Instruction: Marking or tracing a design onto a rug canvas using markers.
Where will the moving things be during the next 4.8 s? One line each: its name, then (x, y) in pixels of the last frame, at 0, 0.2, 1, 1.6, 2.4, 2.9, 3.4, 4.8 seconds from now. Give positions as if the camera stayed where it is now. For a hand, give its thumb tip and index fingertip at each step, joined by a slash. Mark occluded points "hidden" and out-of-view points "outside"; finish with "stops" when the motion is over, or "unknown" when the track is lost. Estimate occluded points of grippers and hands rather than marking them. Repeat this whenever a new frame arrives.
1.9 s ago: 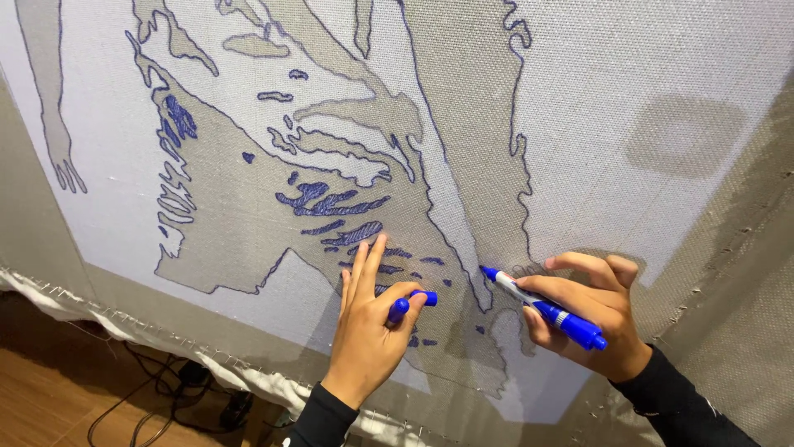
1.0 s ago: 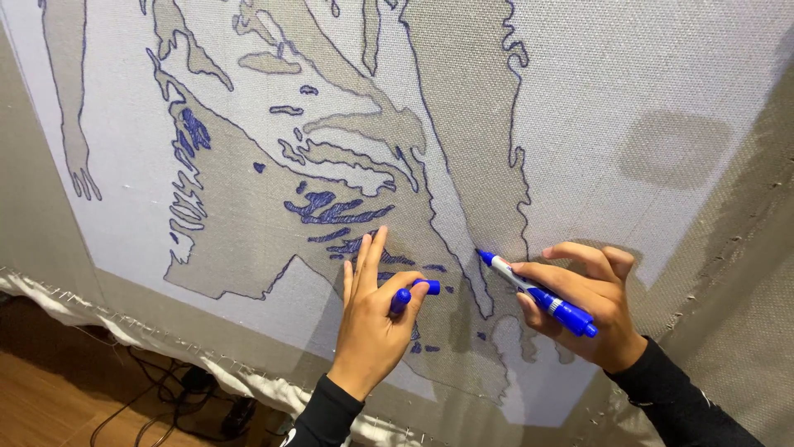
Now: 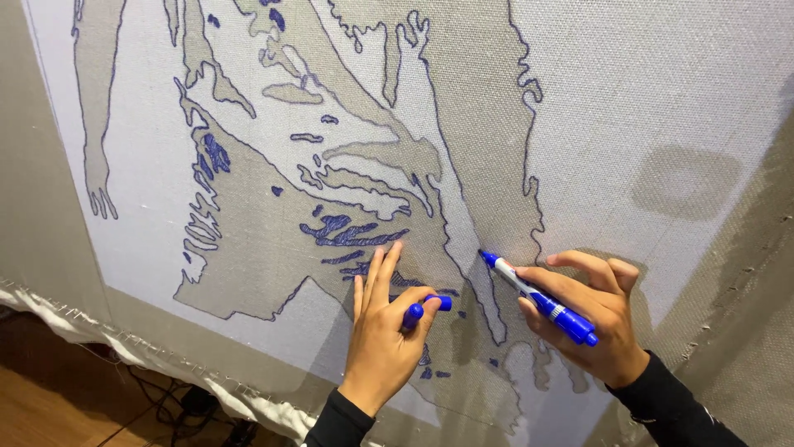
blue and white marker: (537, 297) (539, 295) (533, 272) (522, 252) (512, 225) (634, 205) (701, 259) (614, 413)
right hand: (516, 309)/(523, 275) (518, 307)/(525, 270) (510, 285)/(518, 248) (500, 264)/(508, 226) (490, 241)/(498, 199) (600, 210)/(629, 163) (655, 244)/(683, 231) (593, 394)/(621, 374)

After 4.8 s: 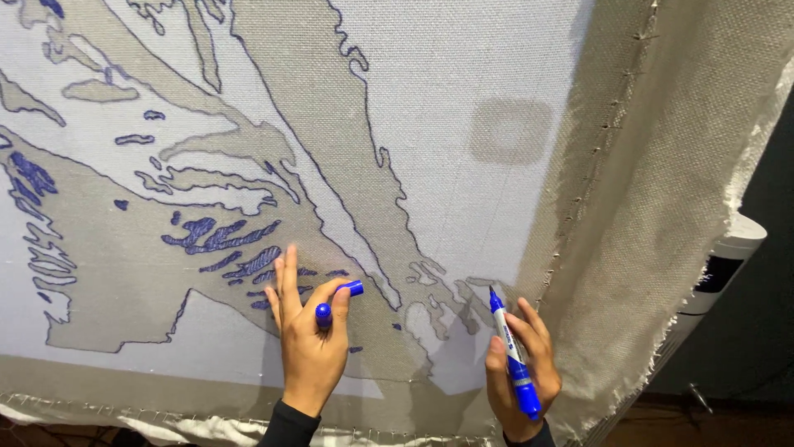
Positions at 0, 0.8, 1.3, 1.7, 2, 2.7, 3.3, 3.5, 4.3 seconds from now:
blue and white marker: (512, 351) (508, 344) (504, 341) (497, 340) (490, 340) (481, 338) (494, 343) (496, 345) (511, 344)
right hand: (495, 339)/(514, 316) (490, 332)/(505, 310) (487, 328)/(503, 306) (479, 327)/(495, 309) (469, 328)/(485, 309) (459, 326)/(474, 308) (473, 330)/(487, 313) (474, 331)/(492, 313) (490, 329)/(507, 309)

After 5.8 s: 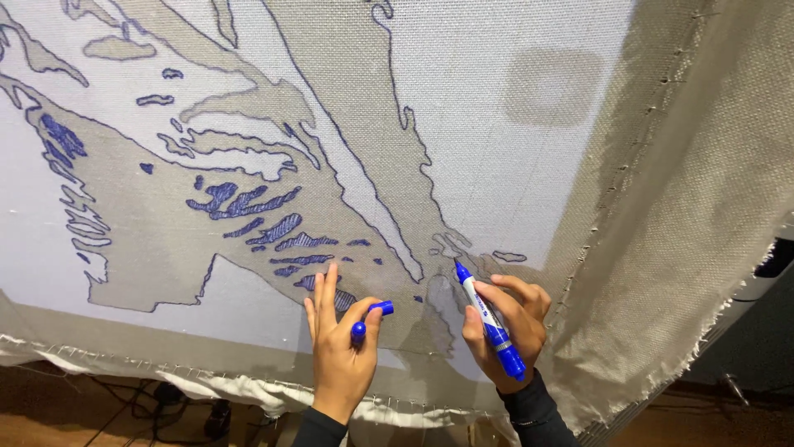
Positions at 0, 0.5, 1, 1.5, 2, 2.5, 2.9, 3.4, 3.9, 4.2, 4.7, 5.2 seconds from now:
blue and white marker: (489, 319) (480, 299) (484, 298) (479, 293) (490, 310) (483, 300) (488, 305) (485, 311) (492, 313) (500, 315) (498, 310) (488, 302)
right hand: (470, 307)/(482, 286) (459, 291)/(469, 269) (464, 288)/(473, 267) (458, 283)/(468, 262) (467, 296)/(475, 275) (461, 289)/(469, 269) (469, 292)/(475, 273) (464, 299)/(468, 279) (470, 303)/(476, 282) (477, 301)/(485, 283) (478, 298)/(486, 278) (468, 290)/(477, 272)

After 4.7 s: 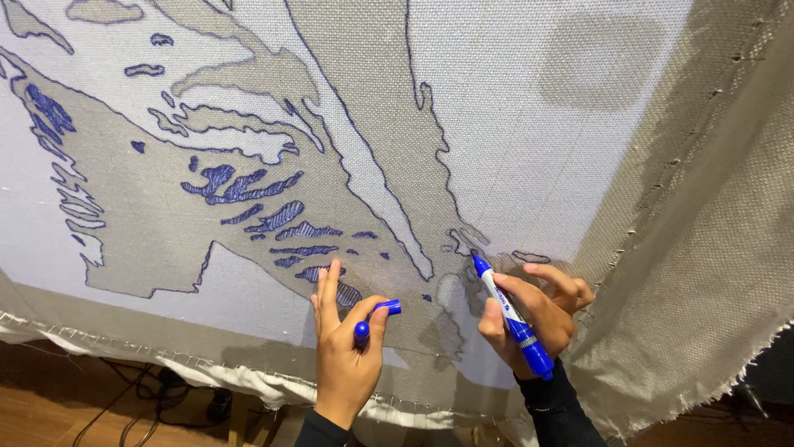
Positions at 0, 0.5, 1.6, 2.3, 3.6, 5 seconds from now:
blue and white marker: (511, 315) (501, 307) (494, 299) (498, 306) (508, 315) (489, 315)
right hand: (490, 302)/(499, 280) (480, 293)/(490, 274) (468, 288)/(478, 267) (476, 292)/(484, 270) (487, 299)/(493, 278) (465, 301)/(474, 280)

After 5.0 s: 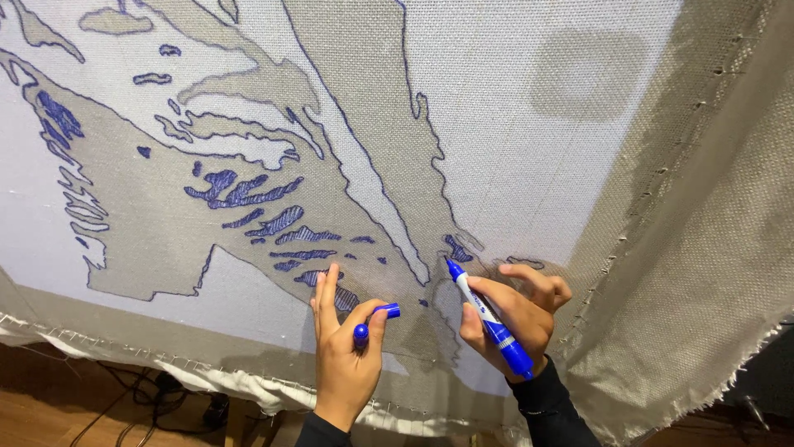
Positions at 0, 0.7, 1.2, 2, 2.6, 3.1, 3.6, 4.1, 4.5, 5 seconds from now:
blue and white marker: (489, 318) (486, 317) (493, 316) (565, 374) (500, 346) (500, 346) (498, 345) (498, 341) stops
blue marker caps: (375, 322) (374, 324) (375, 325) (374, 334) stops
right hand: (465, 304)/(474, 284) (461, 303)/(466, 282) (469, 302)/(476, 283) (548, 365)/(568, 340) (481, 334)/(495, 311) (482, 333)/(495, 308) (480, 333)/(490, 310) (480, 327)/(493, 303) stops

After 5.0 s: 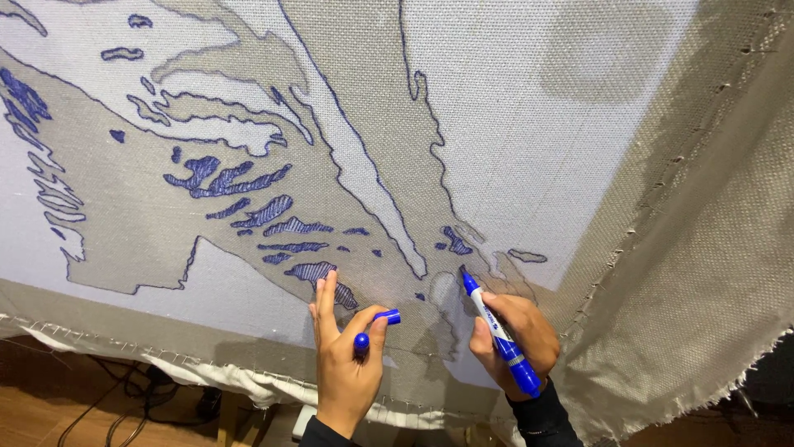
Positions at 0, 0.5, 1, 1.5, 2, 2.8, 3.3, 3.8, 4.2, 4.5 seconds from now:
blue and white marker: (499, 332) (501, 333) (503, 338) (509, 343) (512, 341) (566, 363) (617, 369) (564, 300) (512, 335) (490, 335)
blue marker caps: (375, 329) (374, 328) (374, 328) (376, 328) (376, 329) (374, 335) (392, 363) (273, 307) (277, 309) (272, 320)
left hand: (385, 321)/(385, 311) (385, 321)/(388, 310) (386, 320)/(387, 310) (387, 320)/(387, 308) (387, 322)/(389, 310) (386, 326)/(386, 314) (404, 352)/(404, 338) (283, 296)/(292, 283) (280, 298)/(295, 287) (273, 306)/(294, 292)
right hand: (479, 317)/(492, 294) (482, 320)/(493, 297) (484, 325)/(494, 301) (489, 328)/(498, 306) (491, 324)/(503, 301) (544, 352)/(565, 323) (596, 357)/(618, 327) (546, 292)/(577, 262) (499, 319)/(521, 294) (480, 325)/(501, 295)

